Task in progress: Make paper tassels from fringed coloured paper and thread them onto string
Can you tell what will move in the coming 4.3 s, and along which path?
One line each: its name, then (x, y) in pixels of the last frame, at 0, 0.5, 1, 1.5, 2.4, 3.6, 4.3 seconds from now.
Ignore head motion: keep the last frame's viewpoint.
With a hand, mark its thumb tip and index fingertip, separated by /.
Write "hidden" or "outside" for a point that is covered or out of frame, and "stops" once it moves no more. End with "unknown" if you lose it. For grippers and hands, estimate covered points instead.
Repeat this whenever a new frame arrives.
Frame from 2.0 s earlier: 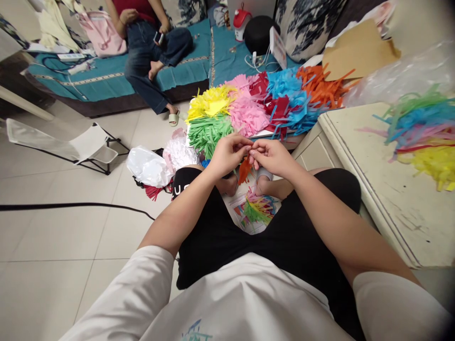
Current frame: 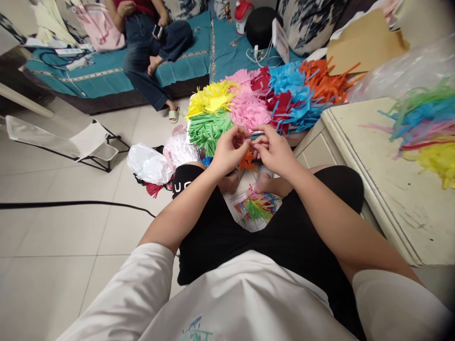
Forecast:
orange fringed paper tassel: (248, 160) (250, 163) (247, 160) (245, 170) (247, 170) (254, 189) (254, 189)
white string: hidden hidden hidden hidden (272, 173) (271, 158) (250, 149)
left hand: (257, 139)/(248, 139) (260, 139)/(248, 140) (258, 140)/(249, 140) (262, 149)/(252, 141) (252, 141)/(248, 137) (252, 165)/(258, 166) (262, 144)/(255, 155)
right hand: (250, 148)/(247, 133) (249, 153)/(243, 125) (250, 154)/(244, 131) (244, 155)/(251, 135) (247, 145)/(254, 147) (287, 116)/(290, 137) (252, 144)/(260, 146)

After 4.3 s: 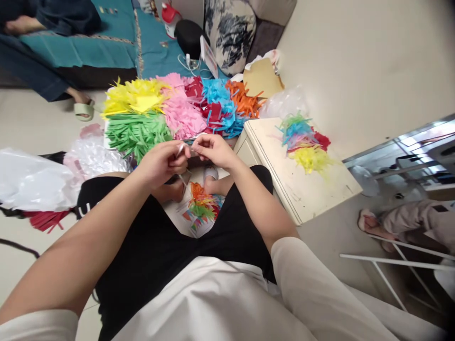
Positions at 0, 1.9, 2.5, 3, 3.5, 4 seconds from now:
red fringed paper tassel: (322, 140) hidden (250, 70) (197, 149) (198, 134) (201, 156)
white string: (183, 152) (198, 152) (191, 142) (204, 162) (205, 158) (191, 140)
left hand: (191, 147)/(188, 158) (199, 155)/(195, 161) (192, 143)/(190, 152) (198, 160)/(204, 164) (201, 157)/(203, 164) (191, 139)/(188, 149)

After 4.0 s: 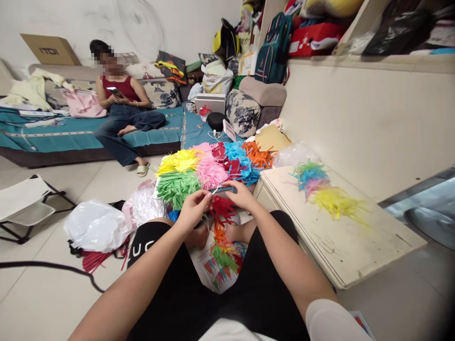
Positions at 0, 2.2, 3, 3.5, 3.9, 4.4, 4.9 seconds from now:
red fringed paper tassel: (223, 207) (329, 210) stops
blue fringed paper tassel: (312, 175) (312, 175) (312, 175) (312, 175) (316, 170) (232, 182) (211, 209)
white string: (215, 192) (202, 228) (215, 207) (211, 206) (210, 208) (235, 202) (218, 184)
left hand: (215, 193)/(213, 200) (174, 152)/(184, 165) (228, 181)/(216, 186) (225, 184)/(216, 191) (224, 187)/(216, 193) (233, 201)/(233, 203) (217, 182)/(216, 189)
right hand: (224, 195)/(220, 189) (274, 176)/(269, 174) (309, 179)/(305, 174) (318, 165)/(317, 169) (320, 161)/(326, 163) (239, 175)/(250, 177) (217, 187)/(219, 186)

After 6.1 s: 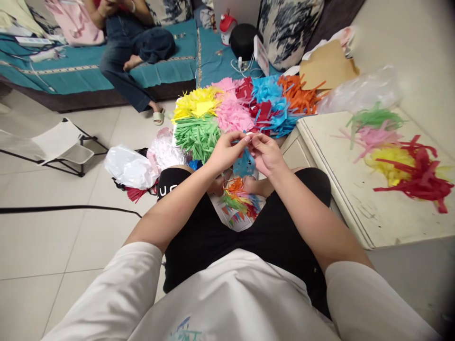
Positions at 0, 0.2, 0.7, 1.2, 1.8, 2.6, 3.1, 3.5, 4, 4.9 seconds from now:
blue fringed paper tassel: (244, 165) (245, 155) (233, 158) (236, 164) (235, 168) (240, 165) (243, 159) (238, 163) (233, 197) (233, 197)
white string: (249, 135) (257, 136) (256, 163) (251, 136) (249, 136) (252, 135) (252, 135) (250, 137) (234, 155) (238, 159)
left hand: (253, 135)/(248, 145) (241, 130)/(244, 134) (240, 128)/(238, 126) (251, 144)/(247, 144) (244, 142)/(242, 144) (245, 145)/(247, 144) (250, 141)/(248, 141) (245, 136)/(241, 140) (237, 116)/(229, 117) (235, 127)/(232, 122)
right hand: (251, 136)/(251, 138) (265, 126)/(266, 135) (254, 140)/(254, 145) (243, 136)/(252, 139) (242, 142)/(249, 138) (244, 141)/(247, 131) (242, 142)/(251, 145) (237, 151)/(248, 152) (228, 184)/(223, 183) (454, 167)/(442, 162)

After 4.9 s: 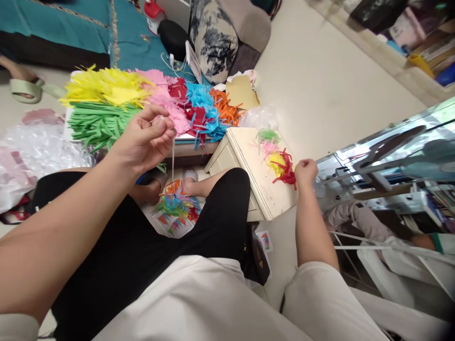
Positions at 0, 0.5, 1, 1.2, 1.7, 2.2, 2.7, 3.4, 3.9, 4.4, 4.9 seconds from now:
red fringed paper tassel: (286, 169) (289, 172) (243, 93) (184, 120) (180, 147) (174, 139) (172, 140) (186, 165) (179, 168) stops
white string: (173, 157) (180, 161) (188, 157) (184, 158) (179, 164) (175, 158) (190, 147) (183, 135) (182, 132) (185, 134) (186, 137)
left hand: (166, 122)/(163, 116) (181, 131)/(177, 127) (201, 149)/(194, 128) (197, 141)/(187, 125) (191, 146)/(181, 140) (173, 124)/(160, 123) (173, 125)/(165, 132) (192, 152)/(190, 147) (187, 150)/(188, 131) (189, 152)/(192, 134) (187, 154)/(193, 137)
right hand: (298, 164)/(294, 162) (296, 161)/(294, 162) (264, 101)/(264, 103) (189, 125)/(190, 125) (179, 133)/(182, 135) (167, 137)/(174, 139) (195, 128)/(198, 134) (180, 133)/(184, 141) (175, 137)/(182, 144) (175, 140)/(182, 142) (176, 141)/(185, 144)

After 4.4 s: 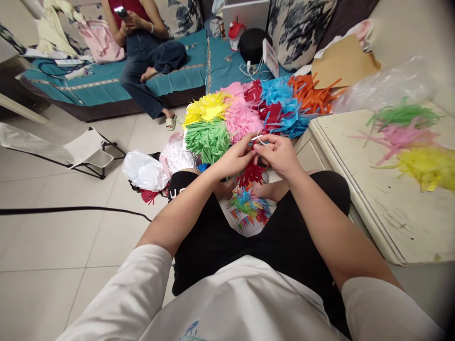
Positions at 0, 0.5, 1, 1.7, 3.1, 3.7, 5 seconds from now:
left hand: (262, 157)/(266, 138) (259, 159)/(267, 141) (254, 158)/(264, 139) (252, 146)/(248, 148) (251, 143)/(247, 146) (251, 144)/(248, 146) (259, 142)/(259, 147)
right hand: (249, 146)/(255, 147) (250, 147)/(258, 149) (249, 149)/(258, 151) (251, 145)/(255, 148) (264, 135)/(264, 138) (255, 143)/(256, 144) (251, 147)/(263, 149)

